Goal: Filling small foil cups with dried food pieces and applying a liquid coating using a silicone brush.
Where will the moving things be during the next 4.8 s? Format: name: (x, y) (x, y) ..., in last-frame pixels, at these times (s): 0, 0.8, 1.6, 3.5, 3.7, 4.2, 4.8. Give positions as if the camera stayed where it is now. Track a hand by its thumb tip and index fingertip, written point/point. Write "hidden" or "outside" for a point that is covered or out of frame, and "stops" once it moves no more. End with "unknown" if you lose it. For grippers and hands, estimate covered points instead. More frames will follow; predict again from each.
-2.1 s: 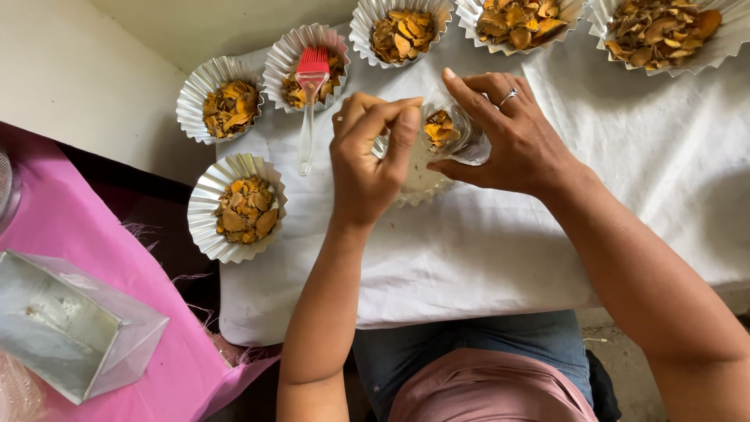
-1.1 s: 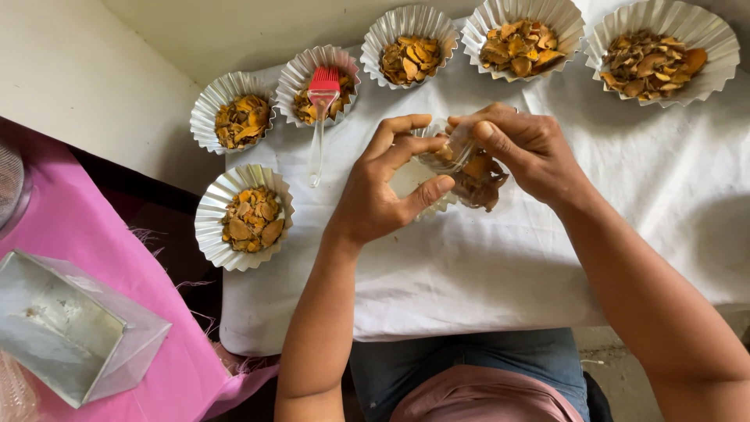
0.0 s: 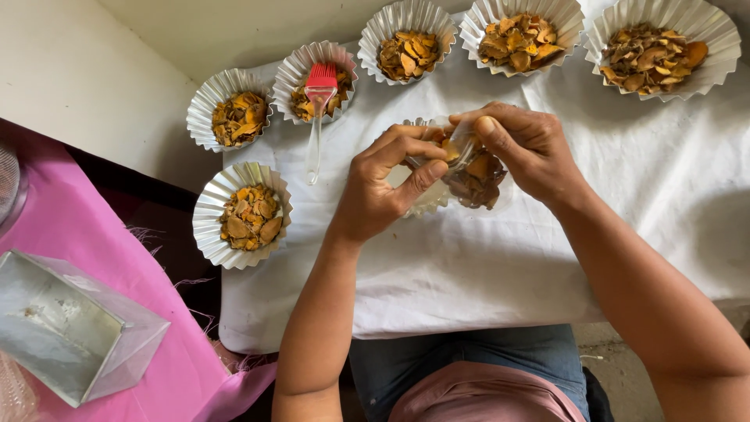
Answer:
clear plastic bag of dried slices: (471, 166) (345, 109) (413, 120) hidden hidden hidden hidden
left hand: (448, 167)/(448, 152) (296, 120)/(294, 126) (373, 140)/(370, 136) (410, 177)/(401, 159) (413, 173)/(400, 161) (401, 153)/(397, 140) (398, 153)/(396, 138)
right hand: (476, 121)/(452, 124) (428, 226)/(435, 171) (466, 214)/(506, 131) unknown

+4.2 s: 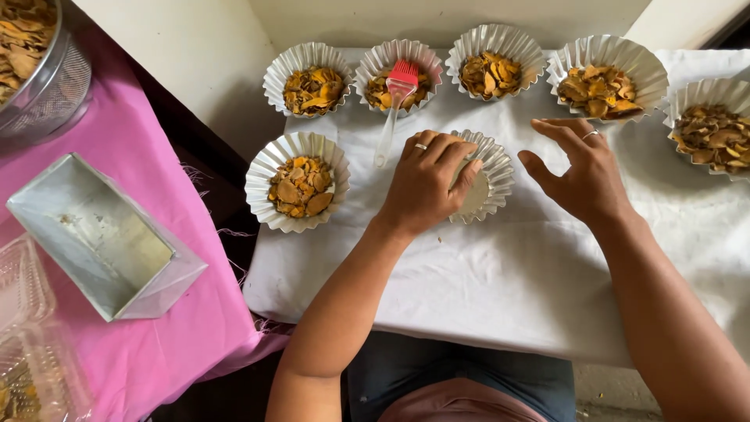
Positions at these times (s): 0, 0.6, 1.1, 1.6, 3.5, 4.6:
fluted metal cup: (476, 178) (471, 178) (466, 177) (476, 174) (541, 163) (541, 163)
fluted metal cup of dried slices: (298, 182) (298, 182) (298, 182) (304, 176) (430, 167) (428, 168)
red silicone brush with clear handle: (393, 111) (393, 111) (393, 111) (393, 111) (393, 111) (390, 82)
left hand: (476, 162)/(473, 149) (468, 162)/(470, 148) (401, 120)/(401, 93) (359, 195)/(336, 182) (462, 208)/(461, 202) (385, 106)/(378, 112)
right hand: (525, 156)/(532, 125) (544, 141)/(553, 114) (535, 150)/(542, 123) (510, 176)/(518, 132) (710, 102)/(749, 122) (516, 169)/(521, 149)

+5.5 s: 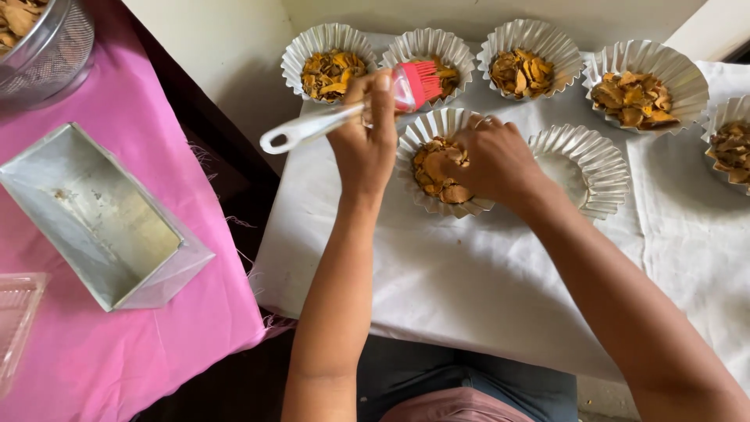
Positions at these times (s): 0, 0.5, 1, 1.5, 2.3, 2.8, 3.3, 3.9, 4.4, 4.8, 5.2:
red silicone brush with clear handle: (355, 109) (380, 114) (391, 124) (396, 116) (381, 118) (431, 151) (399, 137) (394, 136) (394, 142) (384, 131) (385, 132)
dried orange slice: hidden (456, 160) (476, 144) (502, 125) hidden hidden (559, 200) (559, 200) hidden hidden hidden
dried orange slice: hidden hidden hidden hidden hidden (493, 139) (578, 191) (578, 191) hidden hidden hidden
dried orange slice: hidden hidden hidden hidden hidden hidden hidden hidden (493, 129) (564, 197) hidden
left hand: (385, 88)/(397, 85) (412, 94)/(419, 94) (436, 108)/(452, 115) (432, 106)/(435, 124) (413, 101)/(418, 111) (459, 135)/(465, 135) (430, 118)/(436, 109) (427, 113)/(437, 115) (434, 126)/(441, 133) (419, 113)/(421, 106) (420, 112)/(423, 114)
right hand: (438, 162)/(457, 150) (436, 173)/(443, 163) (503, 139)/(502, 141) (524, 128)/(524, 128) (454, 170)/(453, 163) (494, 138)/(505, 109) (577, 148)/(593, 136) (449, 180)/(451, 171) (504, 124)/(505, 129) (586, 158)/(598, 161) (461, 226)/(449, 195)

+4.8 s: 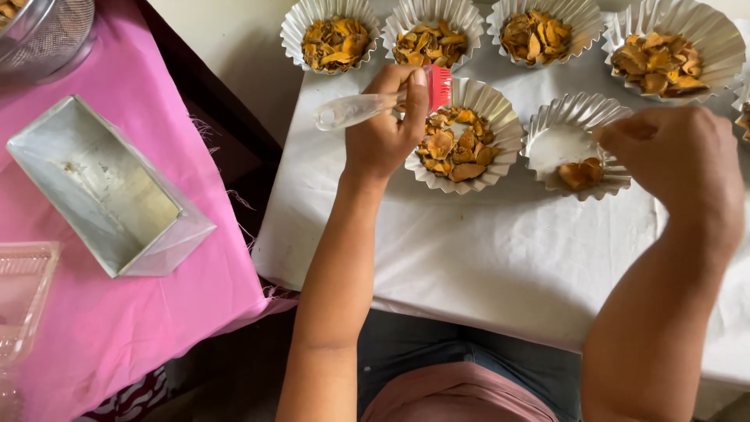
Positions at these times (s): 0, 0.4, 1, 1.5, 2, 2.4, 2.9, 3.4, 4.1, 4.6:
red silicone brush with clear handle: (386, 102) (386, 103) (393, 103) (352, 95) (372, 87) (371, 78) (392, 85) (427, 98) (428, 119) (401, 104)
dried orange slice: hidden hidden hidden (477, 127) (510, 97) (570, 152) (587, 143) stops
dried orange slice: hidden hidden hidden hidden hidden hidden hidden (493, 114) (534, 98) hidden
left hand: (421, 82)/(425, 75) (421, 80)/(426, 83) (425, 82)/(428, 86) (386, 69)/(398, 75) (410, 80)/(415, 98) (411, 77)/(410, 94) (425, 84)/(420, 106) (454, 94)/(451, 105) (467, 117)/(463, 132) (439, 90)/(442, 107)
right hand: (603, 131)/(616, 135) (466, 202)/(456, 171) (454, 192)/(472, 192) (487, 134)/(484, 130) (530, 95)/(519, 113) (572, 134)/(595, 166) (490, 146)/(492, 140) (507, 115)/(509, 111) (526, 94)/(534, 94) (514, 145)/(514, 141)

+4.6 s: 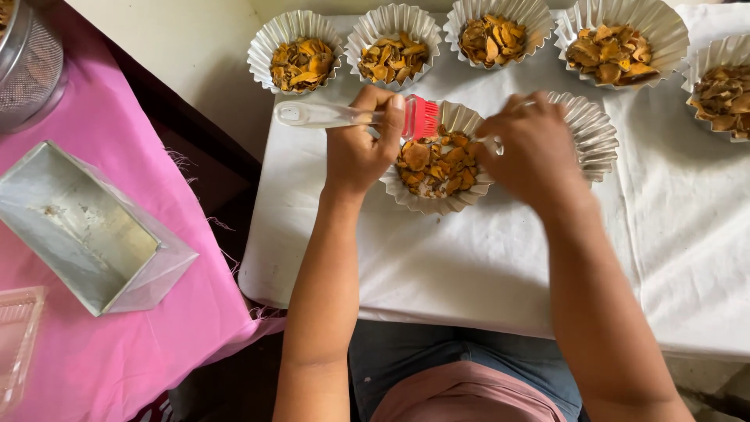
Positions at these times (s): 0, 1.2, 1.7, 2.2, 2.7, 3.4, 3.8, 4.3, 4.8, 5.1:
red silicone brush with clear handle: (361, 117) (384, 131) (347, 120) (353, 122) (381, 123) (350, 113) (351, 114) (333, 145) (390, 139) (367, 132)
dried orange slice: hidden (545, 136) (532, 152) (532, 152) hidden hidden hidden hidden hidden hidden
dried orange slice: hidden hidden hidden (445, 167) (456, 110) (522, 147) (556, 166) stops
dried orange slice: hidden hidden hidden hidden hidden hidden hidden (456, 116) (507, 92) (554, 130)
left hand: (395, 100)/(401, 116) (418, 117)/(418, 124) (374, 93)/(384, 102) (382, 97)/(389, 107) (416, 111)/(418, 130) (386, 96)/(394, 114) (389, 95)/(394, 112) (361, 108)/(371, 107) (428, 129)/(427, 137) (406, 112)/(402, 118)
right hand: (481, 143)/(481, 139) (546, 127)/(560, 136) (424, 173)/(411, 154) (429, 172)/(434, 163) (472, 119)/(469, 111) (498, 122)/(498, 114) (459, 149)/(465, 147) (464, 119)/(468, 119) (507, 96)/(514, 104) (535, 116)/(544, 109)

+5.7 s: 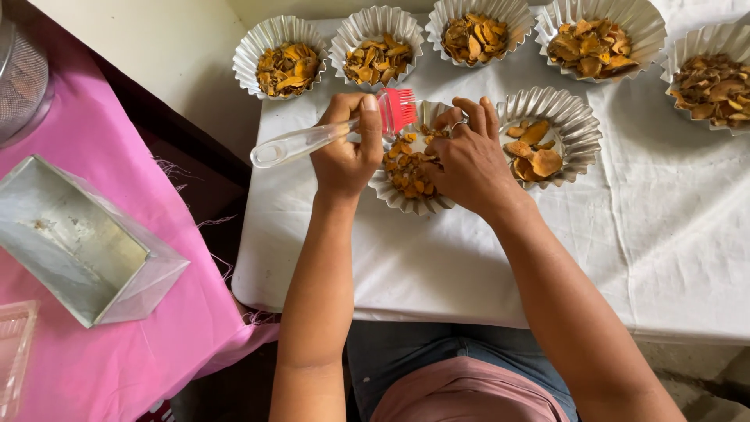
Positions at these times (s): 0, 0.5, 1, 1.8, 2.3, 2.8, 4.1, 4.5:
red silicone brush with clear handle: (336, 131) (329, 144) (385, 148) (341, 139) (328, 158) (344, 162) (340, 140) (343, 140)
dried orange slice: hidden (433, 132) (502, 82) hidden hidden hidden hidden hidden
dried orange slice: hidden hidden hidden hidden (447, 118) (463, 100) hidden hidden
left hand: (366, 100)/(376, 108) (361, 106)/(370, 112) (424, 130)/(421, 135) (371, 105)/(379, 113) (353, 121)/(358, 118) (385, 127)/(392, 140) (374, 107)/(383, 118) (376, 107)/(383, 120)
right hand: (427, 170)/(433, 156) (443, 136)/(439, 136) (507, 85)/(505, 82) (428, 169)/(432, 163) (453, 125)/(447, 122) (471, 109)/(466, 103) (442, 175)/(457, 158) (444, 162)/(447, 159)

